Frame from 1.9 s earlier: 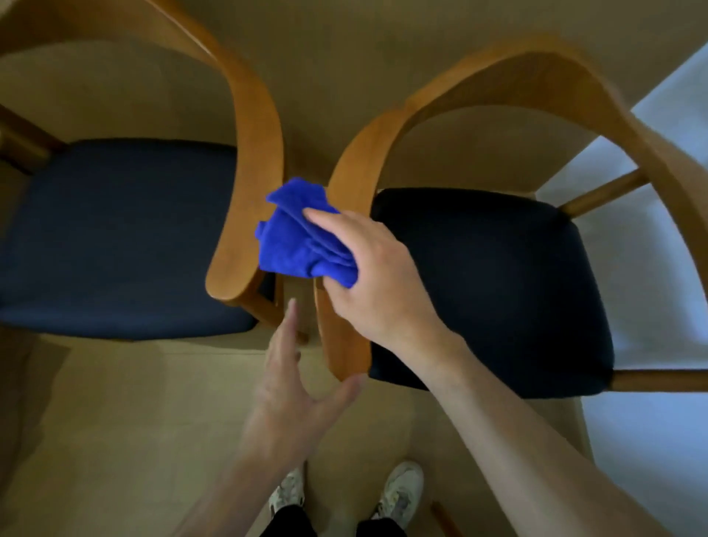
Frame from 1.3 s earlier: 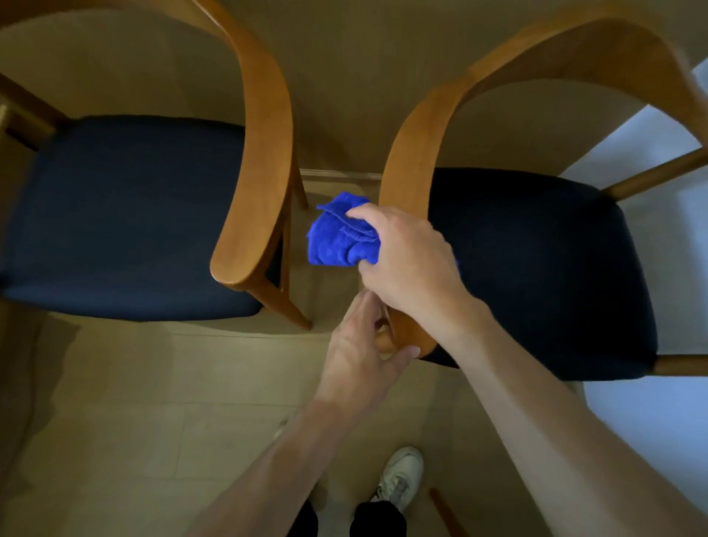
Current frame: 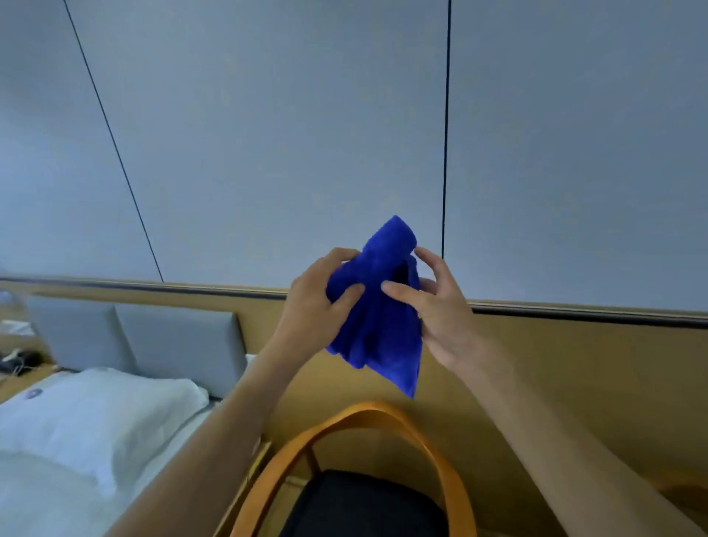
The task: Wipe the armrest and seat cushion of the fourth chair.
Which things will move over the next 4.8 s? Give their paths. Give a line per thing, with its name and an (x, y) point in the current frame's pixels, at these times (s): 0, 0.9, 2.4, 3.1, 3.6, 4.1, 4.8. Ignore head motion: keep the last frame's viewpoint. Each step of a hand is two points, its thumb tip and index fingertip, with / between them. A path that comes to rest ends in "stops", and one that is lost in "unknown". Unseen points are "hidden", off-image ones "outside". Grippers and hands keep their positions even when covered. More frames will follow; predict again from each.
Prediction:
blue cleaning cloth: (379, 310) (385, 282) (201, 300) (228, 367) (272, 443) (285, 462) (339, 427)
left hand: (359, 286)/(363, 259) (322, 179)/(340, 136) (145, 271)/(156, 258) (209, 355)/(210, 352) (262, 456)/(268, 448) (292, 479)/(273, 445) (338, 434)/(332, 416)
right hand: (380, 283)/(407, 249) (394, 249)/(392, 219) (236, 242)/(217, 233) (258, 343)/(247, 343) (307, 431)/(291, 432) (310, 458)/(300, 446) (354, 425)/(349, 411)

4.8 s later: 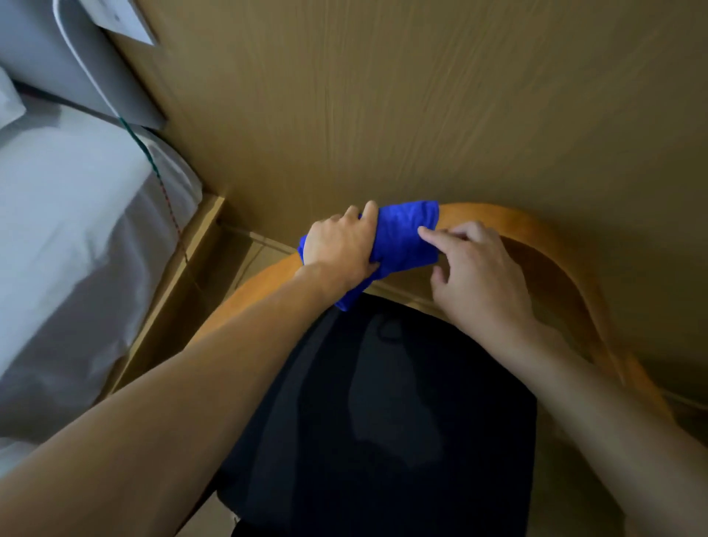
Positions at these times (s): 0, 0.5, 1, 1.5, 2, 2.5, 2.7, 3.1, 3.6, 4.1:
blue cleaning cloth: (382, 244) (264, 311) (156, 456) outside (164, 454) (282, 284) (309, 269) (195, 382) (141, 527) (135, 521)
left hand: (378, 257)/(364, 213) (280, 325)/(232, 273) (182, 510)/(108, 470) outside (207, 457)/(131, 433) (292, 296)/(261, 256) (310, 276)/(295, 239) (220, 422)/(148, 374) outside outside/(106, 523)
right hand: (437, 263)/(426, 223) (288, 315)/(240, 260) (199, 465)/(114, 428) outside (201, 457)/(123, 424) (311, 302)/(277, 251) (342, 287)/(315, 236) (233, 398)/(158, 344) outside outside/(101, 493)

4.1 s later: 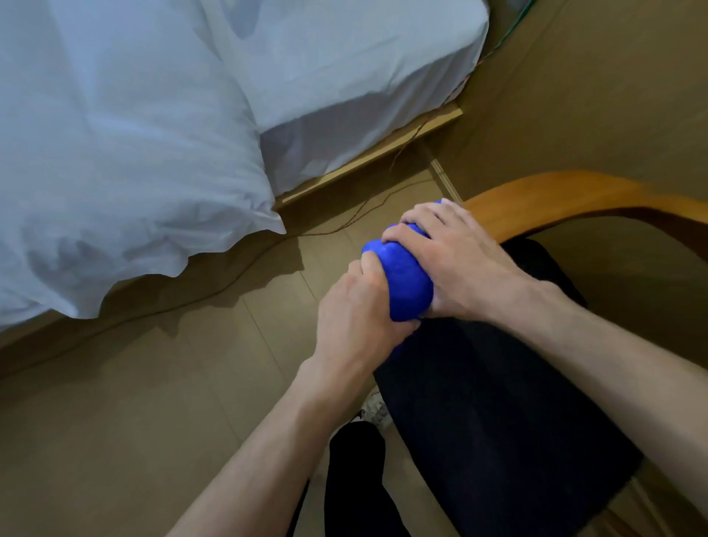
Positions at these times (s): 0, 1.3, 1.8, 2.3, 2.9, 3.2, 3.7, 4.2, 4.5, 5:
blue cleaning cloth: (400, 277) (474, 233) (580, 201) (588, 201) (510, 170) (497, 159) (537, 173) outside outside outside
left hand: (417, 314)/(384, 262) (482, 269)/(459, 202) (574, 225)/(584, 171) (590, 219)/(603, 180) (515, 186)/(530, 144) (499, 183)/(512, 136) (535, 191)/(549, 151) (699, 302)/outside outside (691, 292)/outside
right hand: (411, 311)/(388, 240) (476, 264)/(462, 191) (581, 219)/(607, 176) (598, 210)/(619, 186) (523, 179)/(543, 155) (508, 171)/(530, 146) (554, 188)/(581, 153) outside outside (695, 308)/outside

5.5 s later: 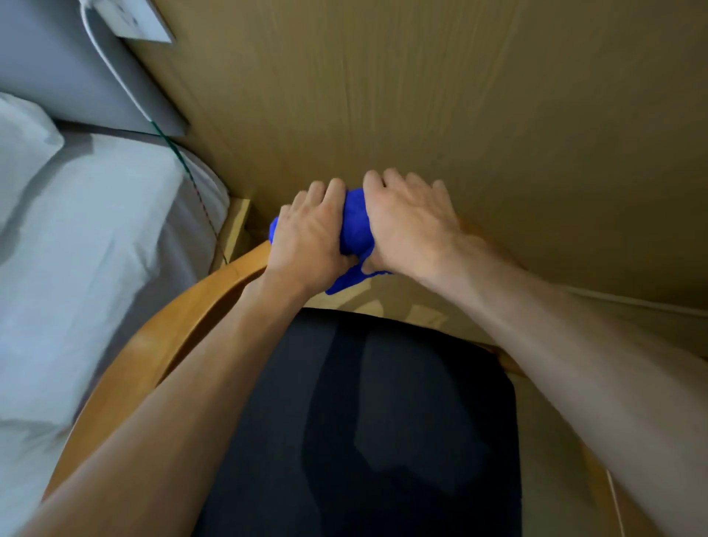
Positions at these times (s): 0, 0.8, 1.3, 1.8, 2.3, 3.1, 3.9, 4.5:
blue cleaning cloth: (352, 235) (481, 274) (311, 253) (466, 261) (533, 332) (515, 300) (560, 351) (630, 448)
left hand: (360, 261)/(345, 205) (466, 257)/(476, 234) (298, 280)/(273, 245) (465, 267)/(470, 227) (531, 323)/(555, 301) (507, 278)/(515, 258) (513, 306)/(526, 268) (557, 376)/(633, 346)
right hand: (367, 275)/(373, 199) (452, 289)/(492, 246) (289, 249)/(278, 219) (453, 282)/(487, 241) (519, 331)/(557, 312) (507, 296)/(544, 273) (527, 318)/(569, 299) (583, 412)/(672, 393)

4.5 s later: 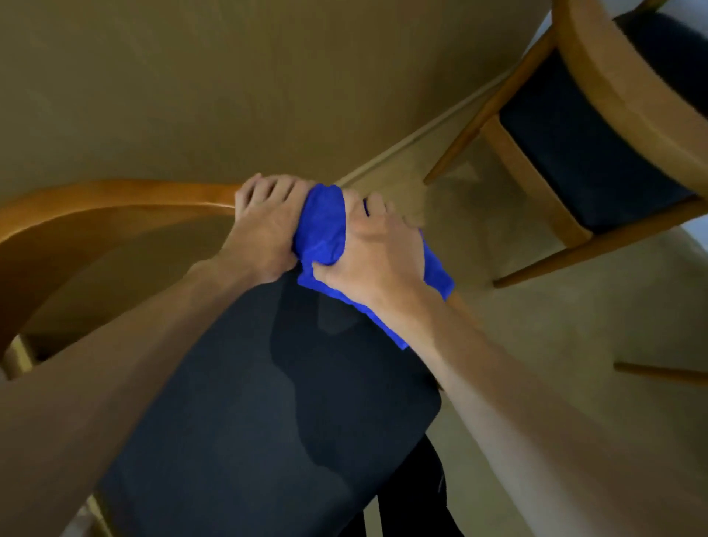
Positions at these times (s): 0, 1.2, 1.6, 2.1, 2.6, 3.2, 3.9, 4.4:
blue cleaning cloth: (360, 257) (477, 362) (429, 298) (454, 339) (429, 304) (368, 255) (114, 221) outside
left hand: (293, 252)/(312, 187) (361, 279)/(389, 232) (369, 266)/(389, 227) (358, 277)/(387, 225) (366, 268)/(387, 222) (266, 262)/(261, 197) (41, 372)/outside outside
right hand: (314, 262)/(350, 198) (431, 377)/(496, 321) (378, 310)/(436, 251) (415, 343)/(465, 296) (379, 305)/(424, 243) (311, 254)/(339, 177) (73, 260)/(35, 187) outside

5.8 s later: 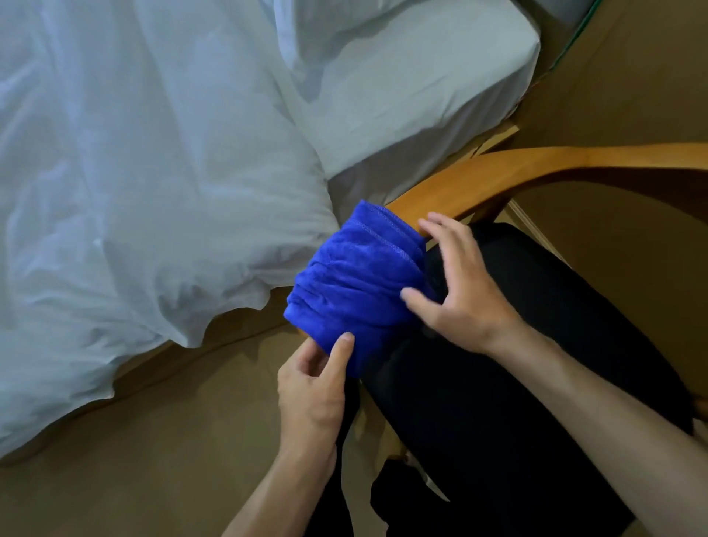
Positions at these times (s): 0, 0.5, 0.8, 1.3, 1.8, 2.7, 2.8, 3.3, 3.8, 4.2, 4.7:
blue cleaning cloth: (360, 282) (430, 274) (614, 215) (543, 353) (565, 342) (591, 238) (596, 227) (546, 266) (521, 279) (533, 262) (489, 328)
left hand: (350, 333)/(358, 327) (441, 266)/(441, 266) (605, 217)/(581, 202) (500, 360)/(530, 325) (546, 321)/(550, 293) (565, 225)/(585, 209) (559, 224)/(583, 206) (535, 283)/(548, 246) (508, 271)/(531, 259) (518, 260)/(541, 236) (466, 349)/(486, 315)
right hand: (395, 296)/(409, 226) (470, 251)/(452, 247) (684, 247)/(659, 242) (550, 402)/(545, 406) (607, 356)/(626, 329) (606, 257)/(615, 230) (611, 253)/(620, 220) (542, 294)/(560, 270) (520, 303)/(541, 266) (543, 285)/(556, 242) (506, 358)/(502, 309)

